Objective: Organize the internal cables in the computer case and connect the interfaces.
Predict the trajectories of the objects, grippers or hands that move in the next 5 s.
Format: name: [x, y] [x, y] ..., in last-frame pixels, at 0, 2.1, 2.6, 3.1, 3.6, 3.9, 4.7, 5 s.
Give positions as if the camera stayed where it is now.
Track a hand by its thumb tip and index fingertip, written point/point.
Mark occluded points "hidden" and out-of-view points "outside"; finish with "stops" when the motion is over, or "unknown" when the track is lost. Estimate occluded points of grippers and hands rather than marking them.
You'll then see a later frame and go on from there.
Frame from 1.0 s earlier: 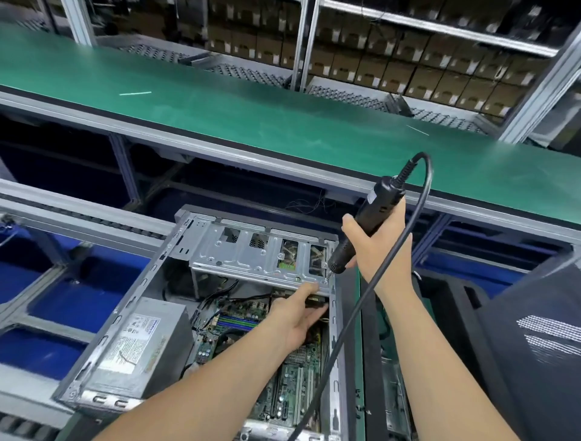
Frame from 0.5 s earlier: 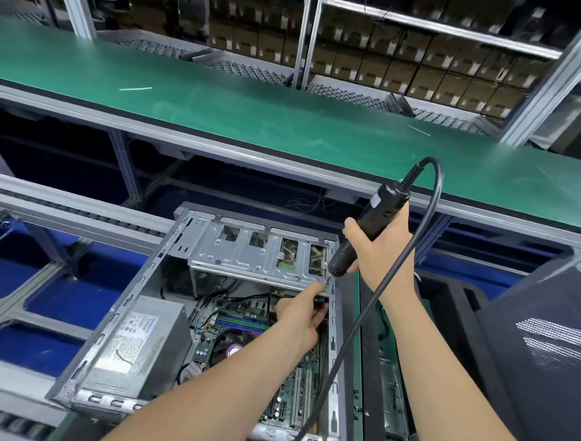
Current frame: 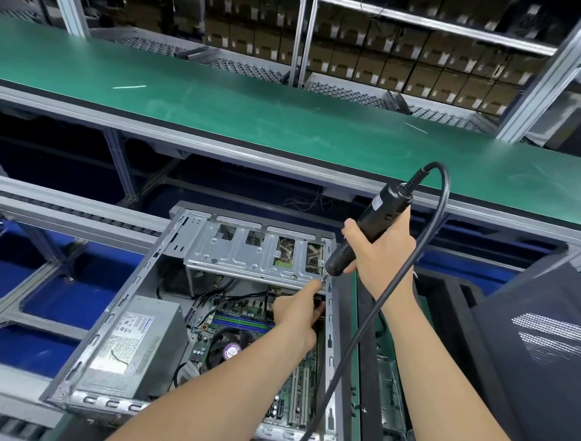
black corded electric screwdriver: [369, 226] hidden hidden [359, 221] [362, 223] [368, 231] [185, 429] outside
left hand: [325, 283]/[314, 295] [310, 270]/[323, 276] [308, 272]/[323, 276] [309, 270]/[323, 275] [328, 280]/[322, 282] [310, 261]/[309, 263] [206, 306]/[242, 334] outside

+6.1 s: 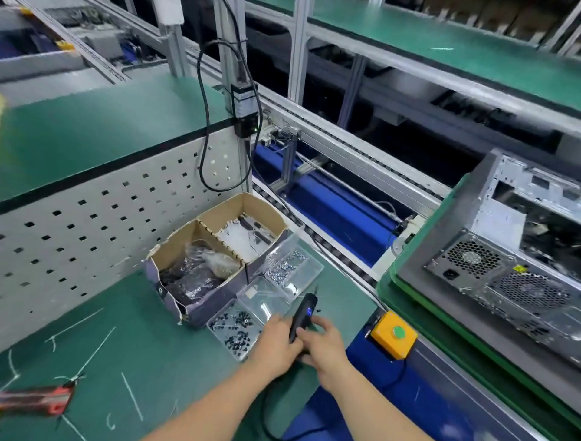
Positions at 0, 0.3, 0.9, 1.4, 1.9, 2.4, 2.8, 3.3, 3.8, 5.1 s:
left hand: [302, 335]/[302, 324] [291, 334]/[293, 317] [363, 315]/[370, 307] outside outside outside outside outside outside outside
right hand: [296, 335]/[305, 320] [294, 344]/[299, 328] [373, 329]/[370, 318] outside outside outside outside outside outside outside

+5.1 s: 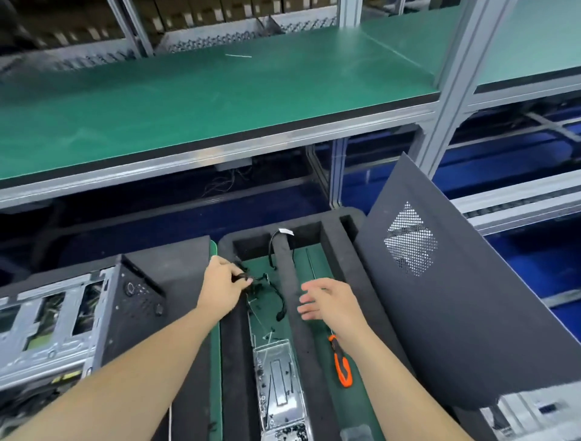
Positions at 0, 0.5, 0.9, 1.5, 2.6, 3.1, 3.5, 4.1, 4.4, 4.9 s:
black multi-connector power cable: [269, 289] [252, 322] [199, 337] outside outside outside outside outside outside [116, 427]
left hand: [247, 280]/[241, 279] [234, 350]/[235, 339] [160, 322]/[155, 352] outside outside outside outside outside outside [50, 398]/[53, 405]
right hand: [312, 292]/[304, 291] [247, 287]/[250, 282] [204, 258]/[182, 259] outside outside outside outside [66, 318]/[44, 363] [31, 380]/outside [86, 379]/[60, 399]

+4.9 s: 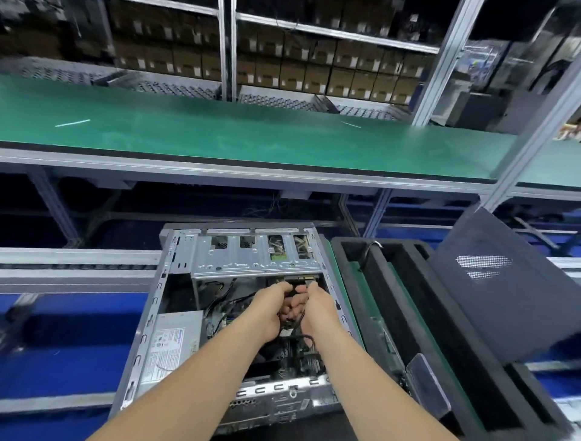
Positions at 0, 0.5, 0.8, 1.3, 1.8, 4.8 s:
black multi-connector power cable: [298, 333] [298, 336] [295, 335] [297, 333] [297, 329] [269, 298]
left hand: [291, 291]/[296, 295] [298, 283]/[301, 291] [301, 278]/[303, 287] [305, 281]/[306, 290] [306, 284]/[309, 290] [231, 295]/[235, 280]
right hand: [313, 285]/[296, 293] [311, 283]/[294, 294] [311, 283]/[294, 294] [312, 283]/[293, 295] [311, 282]/[296, 291] [271, 304]/[266, 289]

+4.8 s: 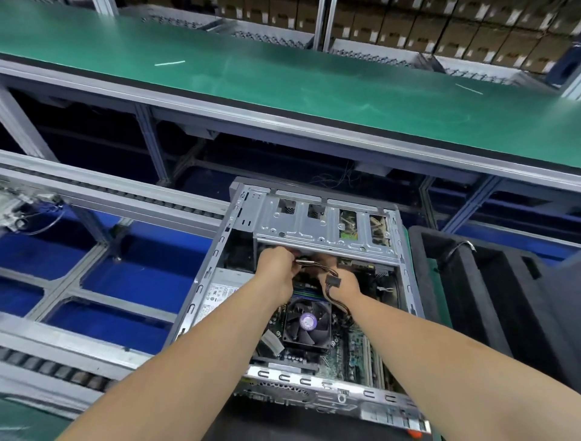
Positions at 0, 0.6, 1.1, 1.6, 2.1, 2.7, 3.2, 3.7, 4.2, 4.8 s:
black multi-connector power cable: [329, 277] [310, 273] [312, 273] [321, 283] hidden hidden hidden hidden hidden hidden
black SATA cable with white label: [466, 245] [466, 245] [466, 245] [466, 245] [466, 245] [467, 246] [500, 265] [455, 257] [338, 310] [335, 328]
left hand: [289, 265]/[296, 250] [290, 270]/[289, 262] [294, 268]/[291, 262] [308, 270]/[313, 274] [454, 254]/[467, 254] [456, 253]/[452, 249] [496, 272]/[495, 270] [470, 223]/[478, 215] [340, 254]/[352, 257] [333, 270]/[351, 274]
right hand: [329, 284]/[326, 267] [324, 275]/[325, 271] [328, 279]/[325, 273] [327, 279]/[324, 279] [448, 263]/[439, 267] [508, 297]/[500, 298] [528, 271]/[507, 279] [500, 236]/[492, 222] [361, 264]/[355, 260] [349, 276]/[338, 273]

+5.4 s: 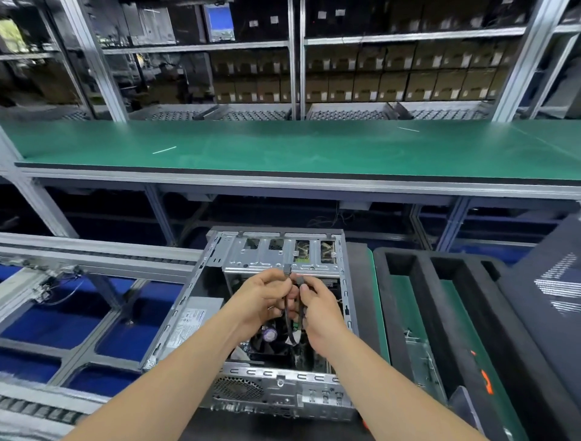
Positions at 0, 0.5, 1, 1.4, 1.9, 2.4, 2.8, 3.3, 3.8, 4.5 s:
black SATA cable with white label: [293, 335] [290, 328] [305, 325] [280, 297] [296, 337] [297, 336] [298, 331] [296, 328] [303, 328] [308, 331]
left hand: [295, 284]/[294, 280] [295, 271]/[295, 276] [310, 279]/[311, 290] [255, 245]/[266, 248] [268, 295]/[276, 295] [278, 288]/[289, 291] [279, 290]/[289, 296] [280, 291]/[285, 296] [292, 293]/[303, 291] [291, 299]/[299, 295]
right hand: [303, 287]/[291, 279] [307, 302]/[293, 306] [315, 275]/[299, 282] [286, 295]/[286, 304] [308, 292]/[295, 294] [321, 294]/[302, 291] [319, 291]/[302, 289] [315, 287]/[305, 291] [314, 294]/[308, 296] [321, 320]/[320, 319]

